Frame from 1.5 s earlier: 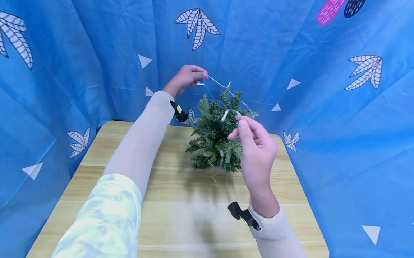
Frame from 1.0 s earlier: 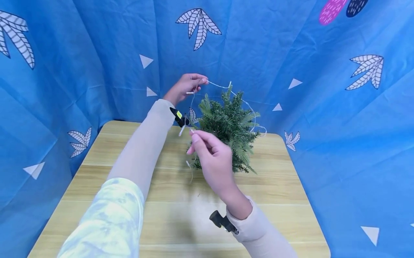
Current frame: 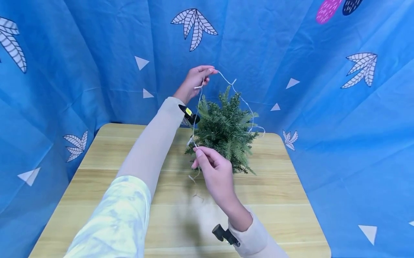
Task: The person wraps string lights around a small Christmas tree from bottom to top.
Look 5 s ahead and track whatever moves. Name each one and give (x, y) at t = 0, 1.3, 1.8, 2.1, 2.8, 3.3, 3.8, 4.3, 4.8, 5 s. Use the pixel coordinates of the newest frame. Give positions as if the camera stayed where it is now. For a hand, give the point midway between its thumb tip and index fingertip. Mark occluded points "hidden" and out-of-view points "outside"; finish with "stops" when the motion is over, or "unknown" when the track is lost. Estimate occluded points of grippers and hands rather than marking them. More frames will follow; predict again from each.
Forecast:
white string lights: (220, 79) (189, 132) (189, 138) (195, 149) (208, 153) (212, 150) (225, 149) (240, 153) (252, 149) (257, 147)
left hand: (212, 67) (195, 89) (198, 85) (202, 114) (205, 152) (201, 143) (214, 146) (231, 155) (251, 147) (261, 149)
right hand: (192, 151) (192, 158) (196, 158) (199, 155) (209, 158) (226, 173) (259, 177) (286, 171) (284, 162) (282, 159)

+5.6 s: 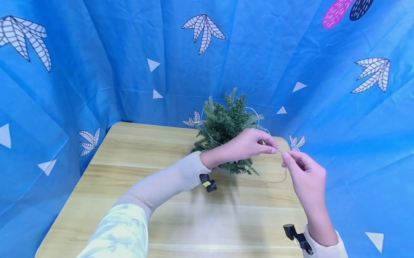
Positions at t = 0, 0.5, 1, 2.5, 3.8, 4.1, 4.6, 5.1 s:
white string lights: (264, 143) (266, 144) (257, 140) (254, 135) (252, 137) (253, 133) stops
left hand: (276, 152) (277, 148) (274, 135) (269, 103) (253, 99) (256, 90) (255, 83) (250, 86)
right hand: (282, 155) (285, 160) (293, 161) (278, 134) (259, 114) (257, 114) (255, 113) (254, 111)

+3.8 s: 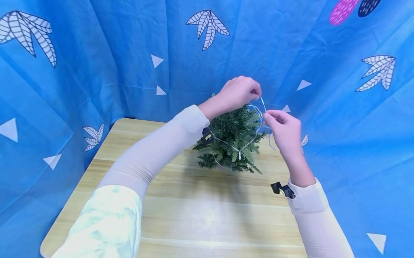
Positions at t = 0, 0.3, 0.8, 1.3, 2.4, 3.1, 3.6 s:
white string lights: (255, 135) (257, 131) (256, 129) (255, 129) (248, 139) stops
left hand: (257, 96) (260, 88) (260, 81) (254, 84) (234, 95) (231, 104) (228, 107)
right hand: (262, 112) (261, 112) (259, 111) (258, 109) (248, 113) (258, 120) (253, 118)

